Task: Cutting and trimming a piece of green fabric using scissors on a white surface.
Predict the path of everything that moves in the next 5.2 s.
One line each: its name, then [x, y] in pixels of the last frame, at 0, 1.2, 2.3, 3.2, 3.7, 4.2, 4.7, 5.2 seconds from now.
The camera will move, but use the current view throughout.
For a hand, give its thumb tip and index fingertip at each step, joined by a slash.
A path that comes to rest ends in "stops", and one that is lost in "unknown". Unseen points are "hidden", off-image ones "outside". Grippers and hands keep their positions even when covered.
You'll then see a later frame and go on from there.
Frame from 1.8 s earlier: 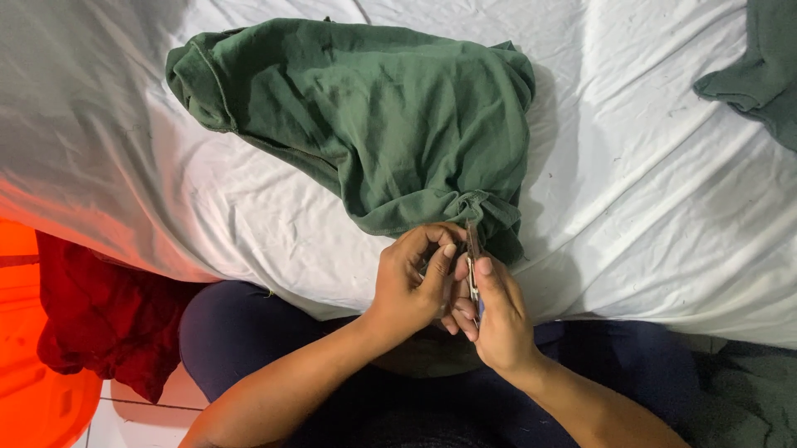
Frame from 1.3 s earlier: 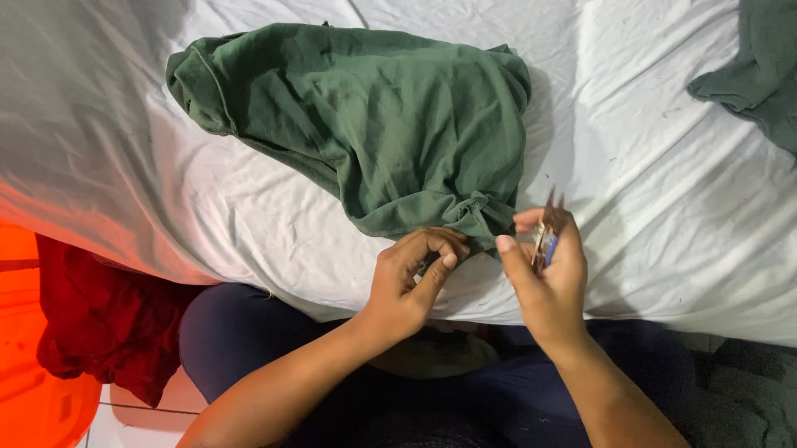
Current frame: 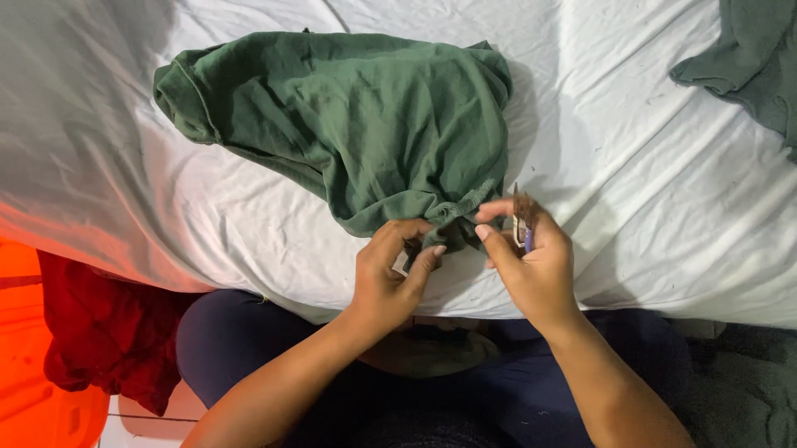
thread snips with blue handle: [523, 224] [542, 201] [547, 213] [474, 265] [476, 264] [478, 263] [491, 255] [478, 245]
left hand: [440, 246]/[433, 232] [397, 213]/[407, 230] [386, 228]/[380, 228] [411, 237]/[420, 228] [425, 239]/[420, 242] [435, 246]/[422, 240] [426, 244]/[419, 242] [379, 218]/[384, 198]
right hand: [484, 226]/[485, 213] [504, 200]/[503, 208] [494, 215]/[500, 209] [447, 247]/[439, 245] [439, 251]/[445, 235] [438, 248]/[446, 239] [458, 246]/[456, 238] [471, 234]/[454, 206]

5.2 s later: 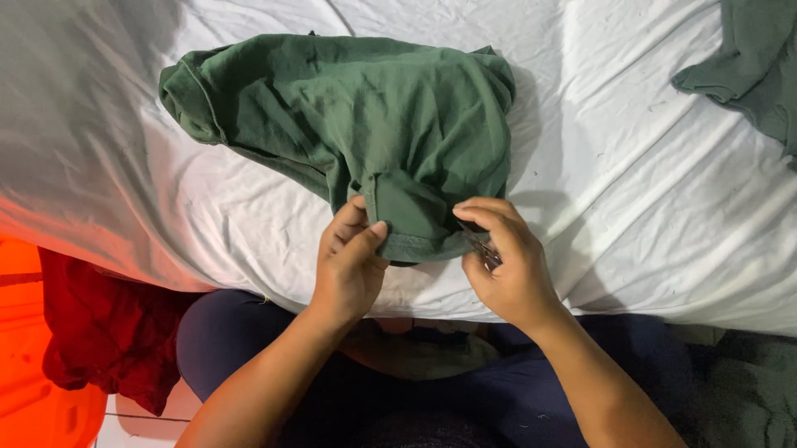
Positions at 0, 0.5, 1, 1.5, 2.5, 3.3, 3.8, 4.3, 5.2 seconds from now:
green fabric garment: [371, 134] [364, 132] [364, 135] [374, 134] [393, 149] [421, 179] [405, 159] [391, 147] [390, 153]
thread snips with blue handle: [482, 249] [522, 223] [571, 212] [580, 200] [712, 194] [636, 128] [581, 104] [480, 155] [546, 176]
left hand: [383, 221]/[389, 201] [342, 201]/[331, 178] [332, 191]/[332, 195] [389, 228]/[331, 187] [273, 158]/[317, 138] [371, 203]/[365, 179] [281, 124]/[337, 129] [314, 134]/[370, 125] [352, 177]/[337, 117]
right hand: [474, 238]/[458, 210] [514, 228]/[520, 218] [555, 217]/[567, 195] [551, 193]/[548, 197] [639, 173]/[672, 166] [580, 157]/[586, 141] [538, 107]/[562, 106] [431, 165]/[443, 129] [512, 169]/[520, 165]

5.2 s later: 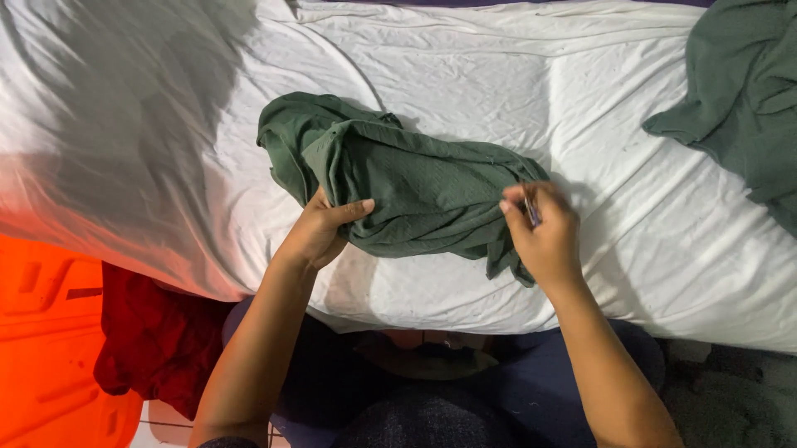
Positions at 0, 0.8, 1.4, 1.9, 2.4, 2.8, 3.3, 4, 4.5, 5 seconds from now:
green fabric garment: [405, 189] [405, 184] [406, 187] [411, 191] [426, 193] [440, 196] [431, 206] [447, 195] [443, 198] [433, 200]
thread snips with blue handle: [530, 208] [547, 194] [553, 162] [539, 145] [494, 167] [553, 123] [519, 154] [535, 149] [477, 170] [579, 233]
left hand: [375, 209]/[362, 160] [334, 174]/[314, 142] [404, 168]/[398, 170] [408, 200]/[387, 130] [393, 142]/[419, 132] [415, 210]/[416, 172] [369, 120]/[403, 121] [388, 118]/[397, 115] [397, 159]/[391, 122] [339, 178]/[325, 139]
right hand: [503, 202]/[509, 199] [523, 191]/[533, 218] [537, 155]/[535, 164] [509, 168]/[511, 154] [451, 195]/[467, 166] [548, 140]/[524, 121] [491, 177]/[495, 143] [487, 175]/[513, 124] [451, 183]/[483, 158] [557, 230]/[561, 220]

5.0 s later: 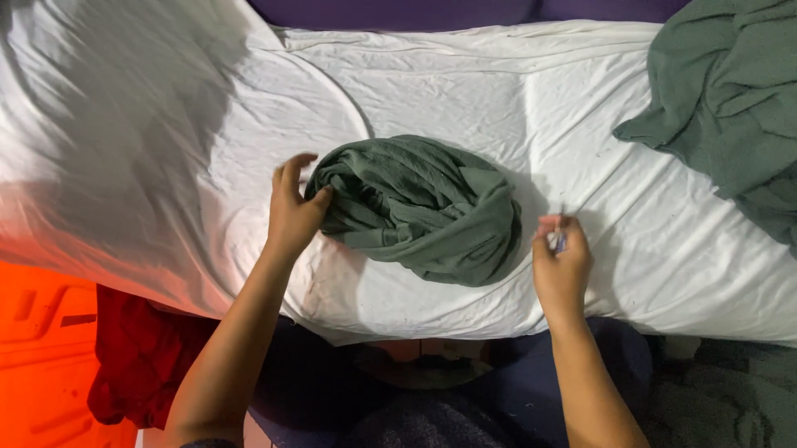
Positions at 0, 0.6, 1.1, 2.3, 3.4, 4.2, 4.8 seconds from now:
green fabric garment: [421, 209] [422, 174] [425, 185] [422, 186] [386, 202] [384, 215] [396, 222]
thread snips with blue handle: [559, 234] [587, 164] [464, 195] [493, 165] [441, 262] [513, 235] [527, 197]
left hand: [330, 192]/[316, 157] [330, 130]/[334, 116] [358, 177]/[359, 147] [408, 205]/[392, 171] [396, 207]/[412, 164] [352, 236]/[343, 226] [335, 259]/[326, 273]
right hand: [539, 231]/[542, 222] [542, 165]/[561, 139] [437, 213]/[447, 173] [470, 165]/[476, 164] [433, 260]/[429, 255] [479, 233]/[488, 228] [508, 194]/[509, 200]

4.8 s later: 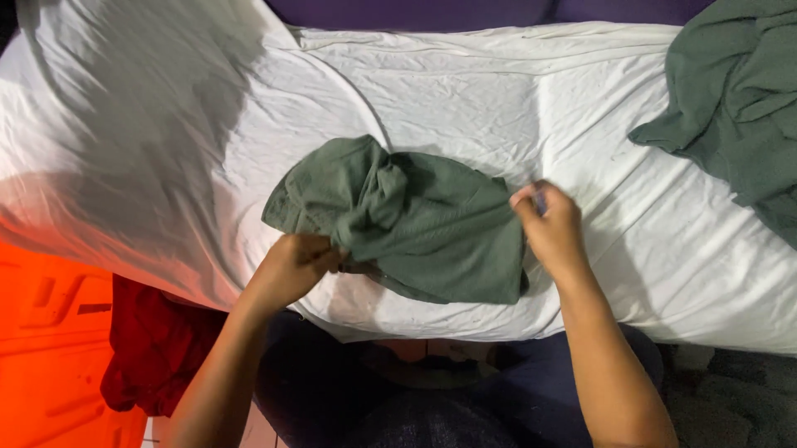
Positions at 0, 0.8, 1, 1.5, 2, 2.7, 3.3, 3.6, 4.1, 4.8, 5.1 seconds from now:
green fabric garment: [405, 221] [393, 222] [387, 221] [393, 224] [394, 219] [396, 220] [395, 226] [398, 228] stops
thread snips with blue handle: [537, 199] [441, 189] [498, 159] [470, 156] [462, 208] [464, 215] [433, 207] [446, 181] [437, 220] [467, 181] [468, 181]
left hand: [343, 256]/[334, 269] [391, 243]/[382, 233] [377, 239]/[364, 234] [378, 239]/[369, 194] [313, 180]/[318, 178] [340, 180]/[337, 180] [313, 189]/[321, 193] [366, 214]/[359, 191] [371, 186]/[368, 192] [383, 231]/[368, 238] [385, 247]/[382, 249]
right hand: [518, 196]/[518, 202] [420, 192]/[425, 193] [473, 156]/[470, 161] [419, 177]/[431, 163] [435, 213]/[444, 208] [442, 219]/[448, 219] [410, 208]/[418, 203] [427, 183]/[425, 194] [408, 221]/[431, 214] [442, 186]/[445, 184] [442, 190]/[446, 187]

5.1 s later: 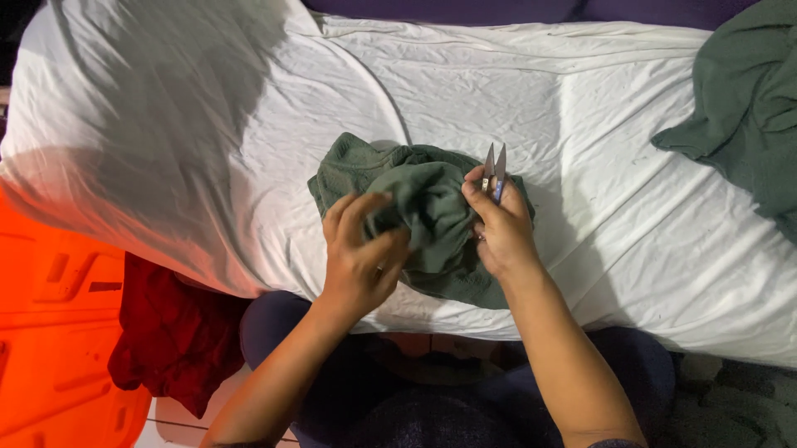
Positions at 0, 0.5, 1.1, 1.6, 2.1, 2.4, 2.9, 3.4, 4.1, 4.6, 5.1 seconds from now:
green fabric garment: [426, 217] [426, 219] [438, 225] [486, 229] [459, 218] [474, 225] [481, 90] [437, 131] [439, 130] [439, 132] [440, 140]
thread snips with blue handle: [493, 177] [483, 250] [533, 284] [723, 260] [508, 236] [612, 220] [618, 80] [562, 230] [472, 229] [491, 227] [572, 214]
left hand: [409, 238]/[406, 240] [421, 298]/[433, 298] [489, 318]/[500, 317] [376, 190]/[337, 146] [489, 290]/[482, 279] [391, 226]/[373, 175] [407, 104]/[396, 69] [376, 200]/[381, 195] [455, 239]/[447, 245] [347, 160]/[346, 159] [347, 157]/[347, 143]
right hand: [467, 184]/[470, 181] [445, 269]/[459, 243] [490, 277]/[498, 270] [686, 252]/[708, 244] [490, 248]/[510, 203] [564, 213]/[588, 192] [542, 97]/[567, 73] [519, 231]/[535, 224] [461, 233]/[453, 218] [473, 247]/[485, 217] [540, 204]/[548, 203]

